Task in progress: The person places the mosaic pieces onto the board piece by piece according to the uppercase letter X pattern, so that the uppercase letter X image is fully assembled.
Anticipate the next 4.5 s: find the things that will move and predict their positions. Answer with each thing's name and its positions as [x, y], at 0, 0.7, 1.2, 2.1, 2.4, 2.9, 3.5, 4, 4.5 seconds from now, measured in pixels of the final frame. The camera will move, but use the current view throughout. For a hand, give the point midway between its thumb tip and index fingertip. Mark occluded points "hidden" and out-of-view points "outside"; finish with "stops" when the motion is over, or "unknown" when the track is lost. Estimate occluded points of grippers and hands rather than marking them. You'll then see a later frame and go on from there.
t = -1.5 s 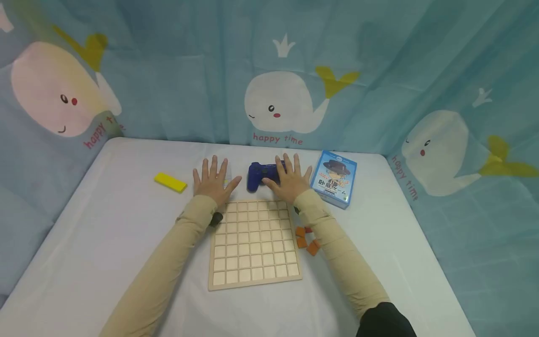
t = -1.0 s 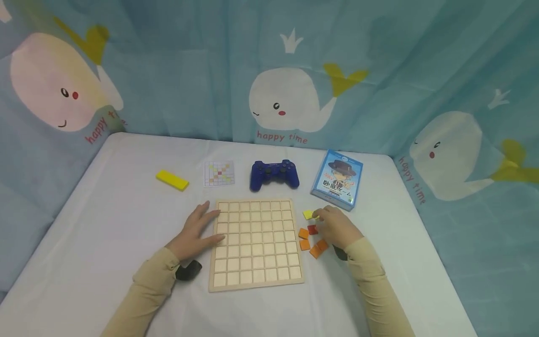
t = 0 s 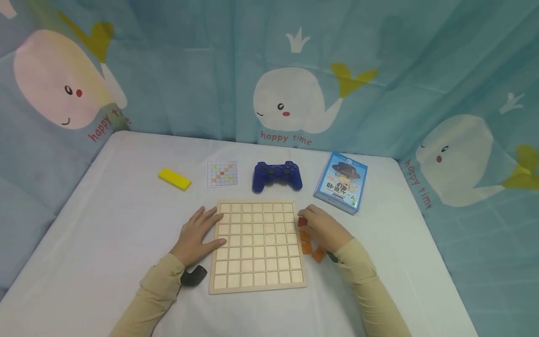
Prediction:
red square tile: [302, 222] [236, 217] stops
orange square tile: [324, 250] [324, 250] [324, 250] [324, 250] [324, 250] [324, 250] [325, 254] [320, 238] [282, 217]
right hand: [294, 224] [228, 220] [227, 221] [274, 227] [319, 246] [325, 253] [320, 260] [316, 241] [275, 221]

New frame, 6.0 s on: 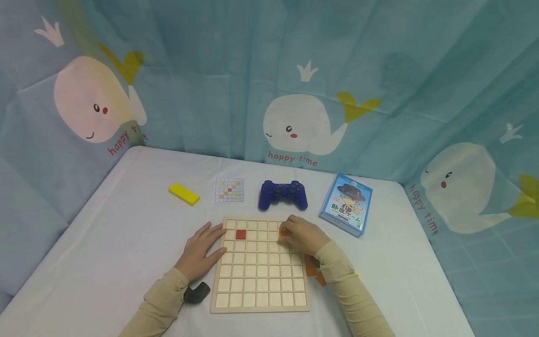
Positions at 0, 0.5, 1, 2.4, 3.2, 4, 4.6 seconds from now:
yellow square tile: [356, 275] [355, 276] [354, 277] [272, 240] [251, 245] stops
right hand: [276, 238] [321, 259] [344, 282] [266, 243] [246, 247] [263, 242] [333, 262]

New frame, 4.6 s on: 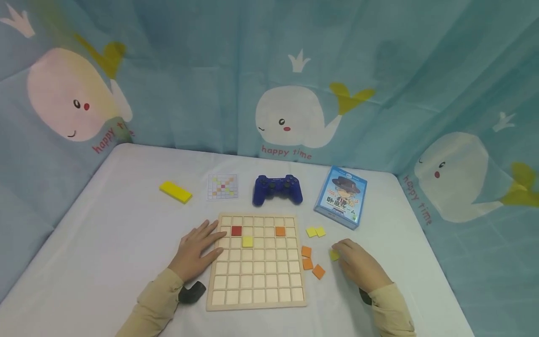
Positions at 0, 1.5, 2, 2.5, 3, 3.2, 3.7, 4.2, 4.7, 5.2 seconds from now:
yellow square tile: [334, 255] [278, 242] [269, 242] stops
yellow square tile: [320, 231] [320, 231] [320, 231] [320, 231] [319, 232] [319, 232] [320, 233] [288, 242] [258, 253] [257, 255]
right hand: [330, 257] [275, 245] [264, 246] [264, 245] [293, 238] [312, 236] [315, 237] [284, 247] [253, 257] [250, 258]

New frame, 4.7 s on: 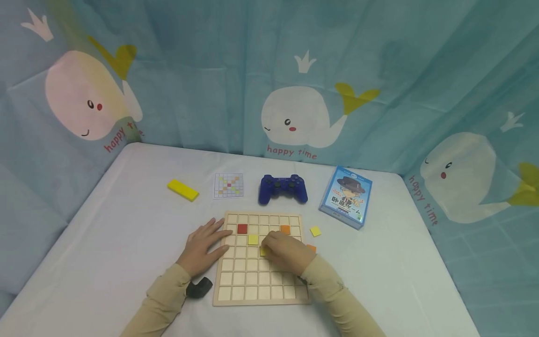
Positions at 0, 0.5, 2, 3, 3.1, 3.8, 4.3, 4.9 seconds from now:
yellow square tile: [316, 231] [316, 231] [306, 230] [251, 264] stops
right hand: [258, 254] [256, 255] [304, 236] [248, 268] [248, 268] [247, 267] [291, 248] [306, 252]

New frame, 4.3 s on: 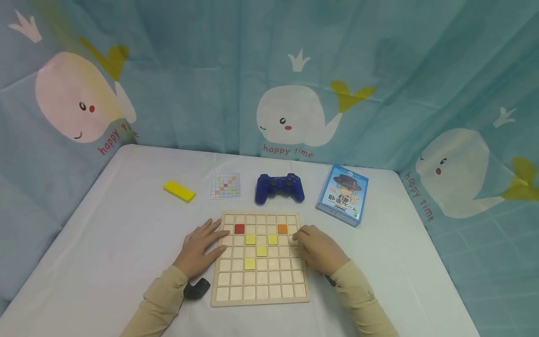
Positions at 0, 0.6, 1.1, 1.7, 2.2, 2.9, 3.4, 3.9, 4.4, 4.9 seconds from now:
orange square tile: [308, 248] [308, 248] [310, 246] [291, 253] [276, 265] stops
orange square tile: [321, 268] [321, 268] [321, 268] hidden hidden hidden hidden [321, 268] [320, 268] [306, 263]
right hand: [289, 247] [303, 251] [305, 249] [287, 259] [273, 268] [267, 268] [290, 266] [322, 275] [316, 273] [304, 271]

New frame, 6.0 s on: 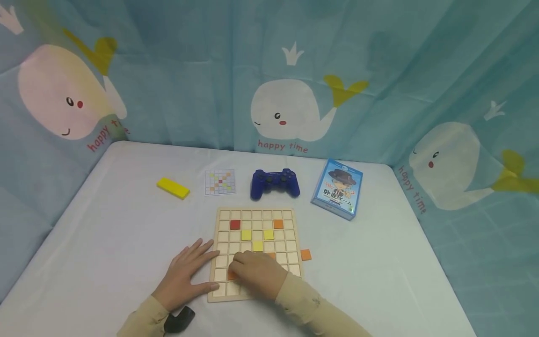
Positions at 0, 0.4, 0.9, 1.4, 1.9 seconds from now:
right hand: [226, 277] [226, 277] [286, 253] [302, 257] [301, 259]

